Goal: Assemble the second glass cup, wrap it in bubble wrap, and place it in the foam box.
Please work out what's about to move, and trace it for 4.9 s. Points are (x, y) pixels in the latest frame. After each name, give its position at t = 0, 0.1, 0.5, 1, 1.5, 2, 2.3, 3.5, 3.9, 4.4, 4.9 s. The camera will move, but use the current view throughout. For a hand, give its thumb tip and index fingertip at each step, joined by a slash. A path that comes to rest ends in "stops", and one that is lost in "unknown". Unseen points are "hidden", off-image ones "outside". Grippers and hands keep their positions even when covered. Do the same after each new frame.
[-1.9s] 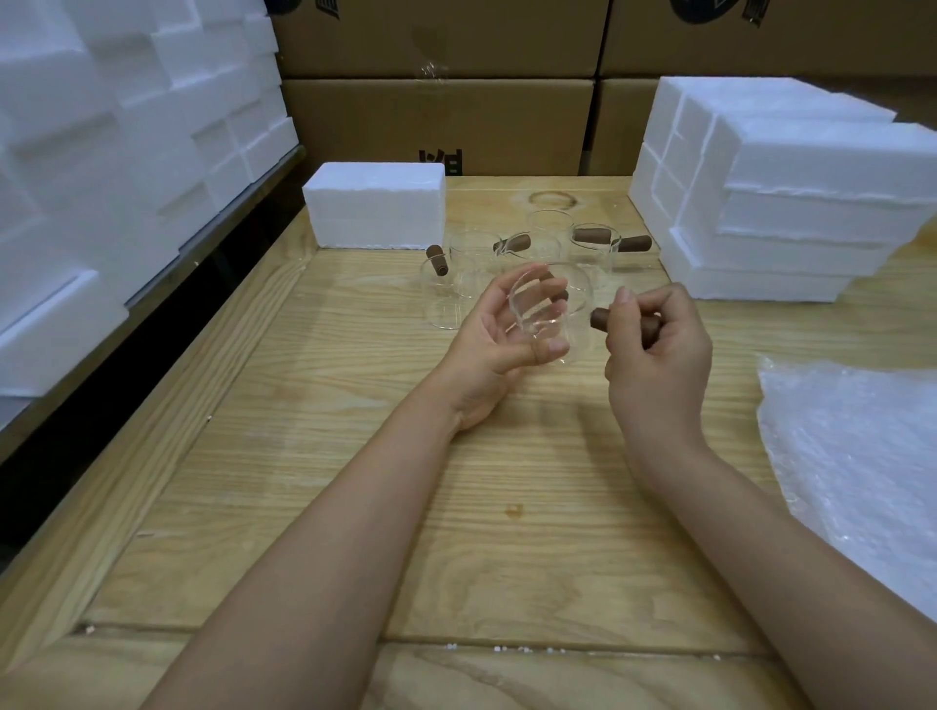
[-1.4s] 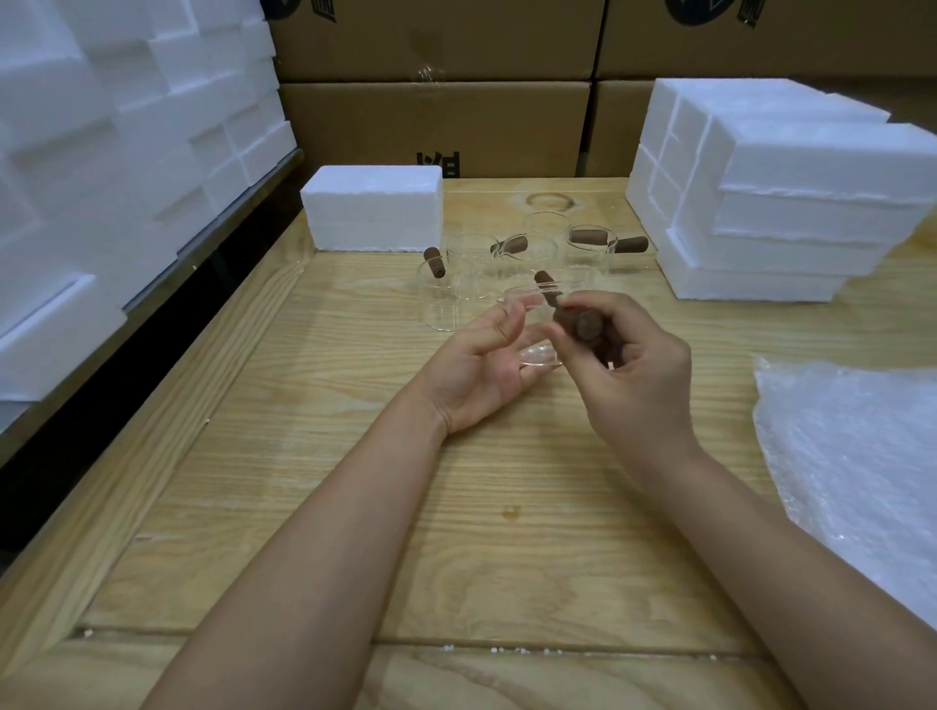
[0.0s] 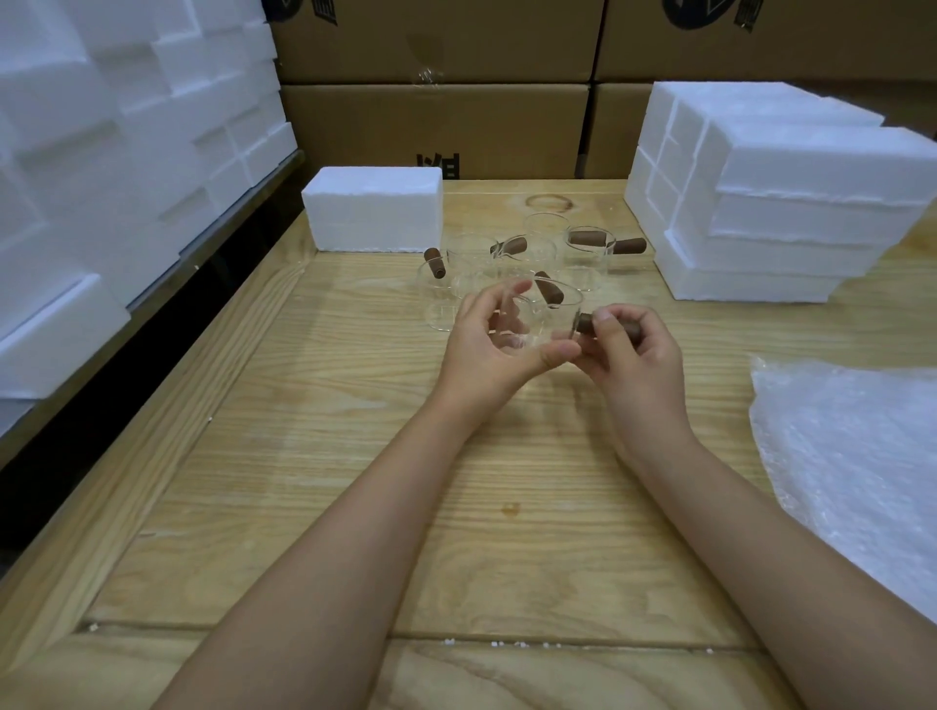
glass cup with wooden handle: (542, 316) (542, 318) (544, 318) (548, 320) (539, 311) (529, 315) (540, 320) (529, 352) (529, 350) (532, 350) (532, 364)
bubble wrap bag: (858, 468) (858, 468) (858, 468) (858, 468) (858, 468) (858, 468) (858, 468) (858, 468) (850, 490) (834, 358) (807, 140)
left hand: (590, 353)/(537, 284) (579, 354)/(536, 279) (570, 361)/(539, 277) (561, 356)/(535, 274) (571, 352)/(525, 276) (568, 352)/(518, 274) (558, 344)/(511, 281) (565, 385)/(507, 341) (565, 385)/(507, 338) (574, 387)/(512, 301) (559, 327)/(526, 325)
right hand: (597, 311)/(598, 314) (599, 312)/(595, 321) (593, 329)/(587, 322) (597, 331)/(592, 324) (609, 298)/(613, 310) (592, 307)/(602, 308) (598, 313)/(602, 312) (575, 334)/(577, 344) (782, 350)/(833, 386) unknown

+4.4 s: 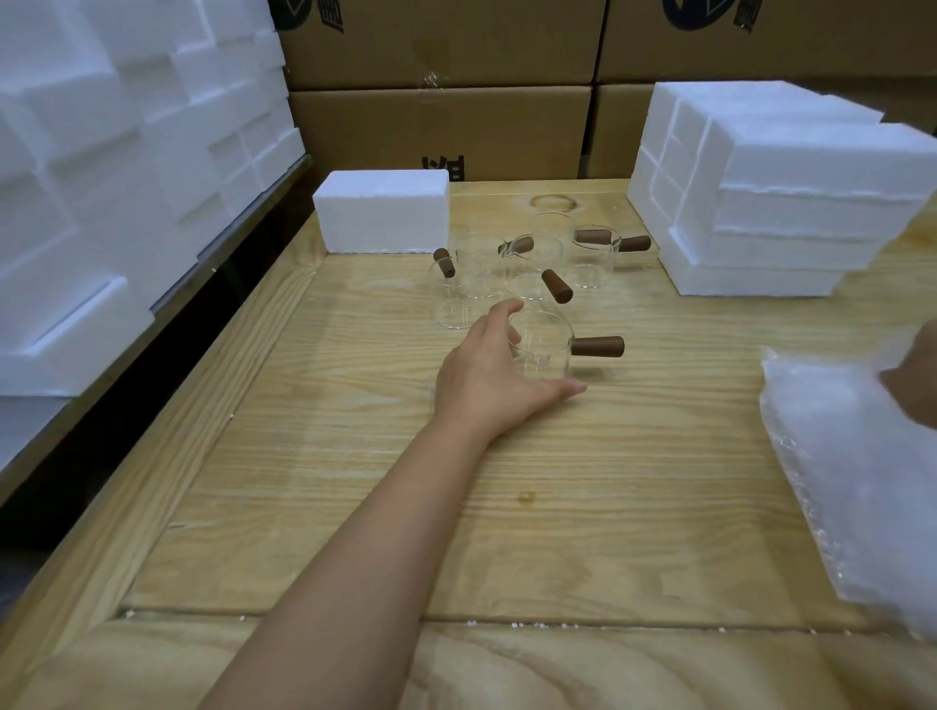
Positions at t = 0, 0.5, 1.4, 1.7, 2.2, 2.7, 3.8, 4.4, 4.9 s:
glass cup with wooden handle: (542, 345) (543, 358) (545, 365) (545, 365) (545, 365) (545, 365) (543, 360) (621, 389) (650, 275)
bubble wrap bag: (837, 346) (808, 138) (580, 294) (579, 307) (598, 300) (567, 242) (591, 273) stops
left hand: (584, 381)/(521, 299) (569, 322)/(536, 321) (508, 296)/(507, 272) (533, 308)/(500, 243) (525, 279)/(514, 301) (537, 239)/(529, 248) (534, 247)/(529, 251) (522, 276)/(531, 251) (579, 275)/(564, 290)

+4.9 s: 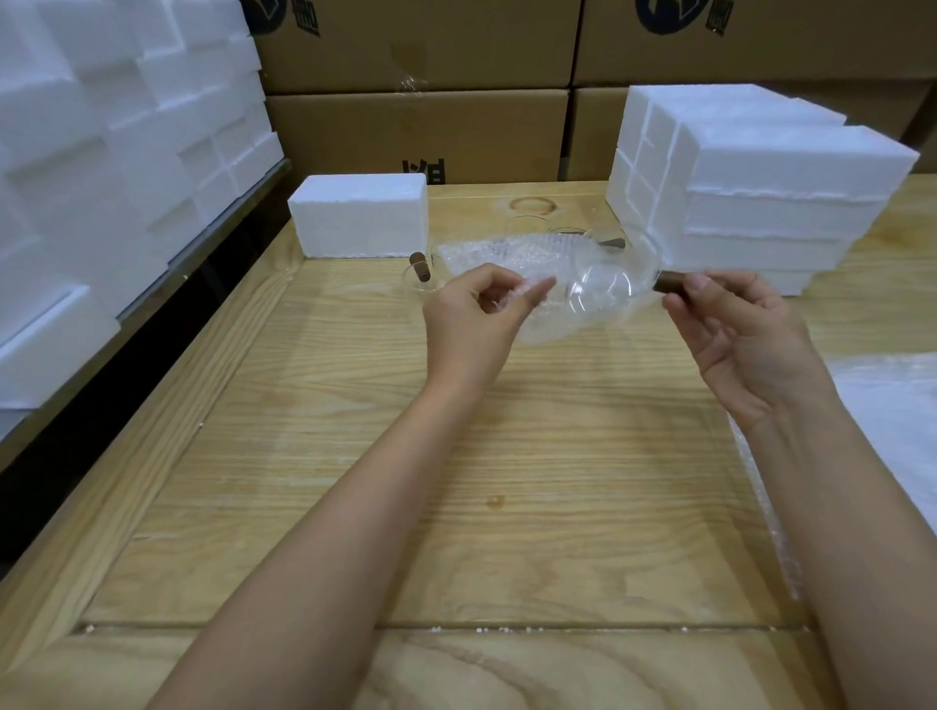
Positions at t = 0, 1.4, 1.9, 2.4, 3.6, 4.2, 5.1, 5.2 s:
glass cup with wooden handle: (611, 278) (573, 315) (581, 301) (571, 317) (510, 312) (553, 333) (561, 371) (562, 371)
bubble wrap bag: (549, 281) (591, 299) (580, 297) (580, 320) (554, 283) (583, 292) (565, 324) (564, 330)
left hand: (547, 279)/(532, 294) (569, 270)/(577, 277) (445, 260)/(407, 198) (525, 341)/(513, 275) (515, 281)/(510, 285) (539, 292)/(540, 297) (557, 351)/(564, 334) (572, 360)/(566, 334)
right hand: (694, 279)/(715, 275) (600, 307)/(643, 297) (649, 292)/(669, 290) (646, 315)/(630, 300) (656, 277)/(660, 280) (620, 296)/(601, 298) (554, 339)/(589, 306) (547, 342)/(600, 292)

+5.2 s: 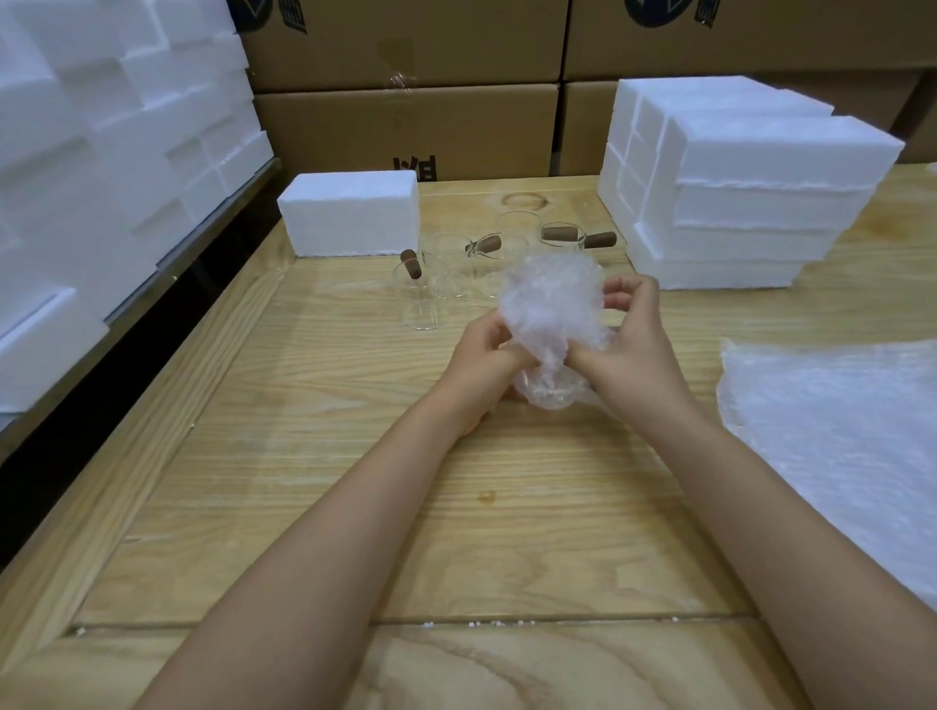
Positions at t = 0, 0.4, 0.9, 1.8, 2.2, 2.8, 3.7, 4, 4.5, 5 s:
glass cup with wooden handle: (552, 366) (554, 365) (551, 364) (562, 350) (513, 324) (536, 316) (423, 343) (418, 329) stops
bubble wrap bag: (553, 325) (561, 341) (546, 352) (561, 343) (513, 320) (538, 315) (421, 341) (415, 327) stops
left hand: (562, 355)/(556, 329) (564, 333)/(568, 311) (555, 343)/(559, 322) (556, 360)/(572, 299) (492, 340)/(505, 279) (533, 334)/(521, 295) (411, 373)/(401, 306) (387, 335)/(360, 241) unknown
right hand: (537, 337)/(589, 287) (569, 347)/(557, 330) (537, 320)/(537, 314) (576, 342)/(571, 312) (545, 342)/(561, 286) (601, 287)/(597, 305) (470, 329)/(474, 333) (638, 215)/(631, 241) unknown

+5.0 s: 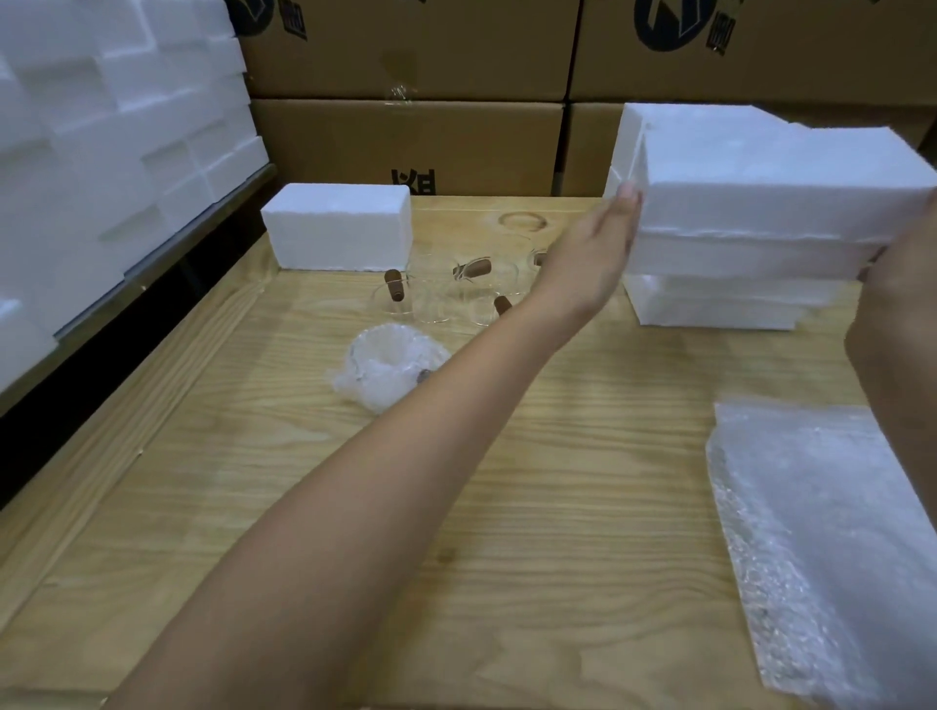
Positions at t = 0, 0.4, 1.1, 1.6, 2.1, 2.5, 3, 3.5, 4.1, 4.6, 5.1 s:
glass cup with wooden handle: (392, 366) (392, 366) (392, 366) (392, 366) (392, 366) (390, 372) (371, 332) (447, 341) (445, 367) (445, 405) (454, 472)
bubble wrap bag: (388, 366) (388, 366) (388, 366) (388, 366) (388, 366) (389, 370) (373, 329) (453, 336) (458, 350) (465, 382) (480, 438)
white foam box half: hidden hidden (581, 344) (585, 456) (526, 488) (512, 495) stops

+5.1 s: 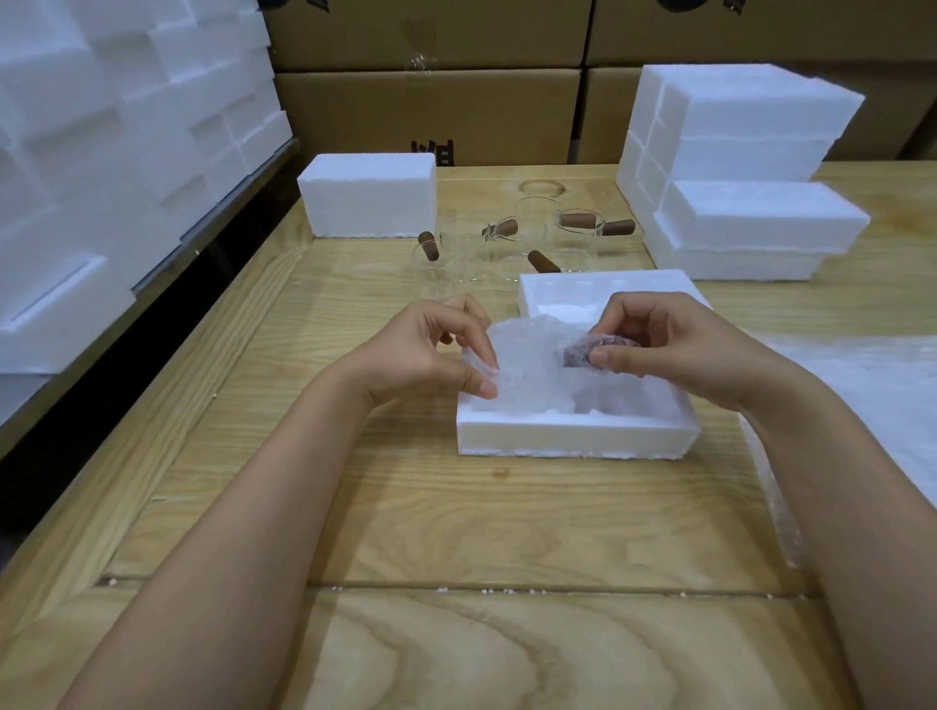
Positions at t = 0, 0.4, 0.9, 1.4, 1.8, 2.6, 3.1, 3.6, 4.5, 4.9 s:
white foam box half: (574, 407) (574, 407) (578, 399) (571, 386) (572, 380) (572, 380) (572, 380) (572, 401) (572, 352) (462, 149)
white foam box half: (600, 293) (600, 293) (611, 303) (629, 266) (624, 224) (574, 299) (577, 322) (577, 323) (580, 302) (487, 121)
left hand: (500, 403)/(505, 372) (500, 400)/(511, 372) (499, 449)/(510, 283) (507, 421)/(507, 276) (524, 327)/(480, 225) (460, 315)/(477, 252) (482, 322)/(485, 297) (474, 329)/(482, 305) (481, 367)/(477, 257) (410, 221)/(360, 102)
right hand: (589, 362)/(602, 357) (587, 379)/(594, 373) (676, 294)/(687, 308) (725, 261)/(729, 248) (731, 246)/(769, 200) (665, 321)/(654, 221) (660, 369)/(628, 272) (664, 366)/(658, 299) (654, 379)/(659, 276) (553, 217)/(584, 73)

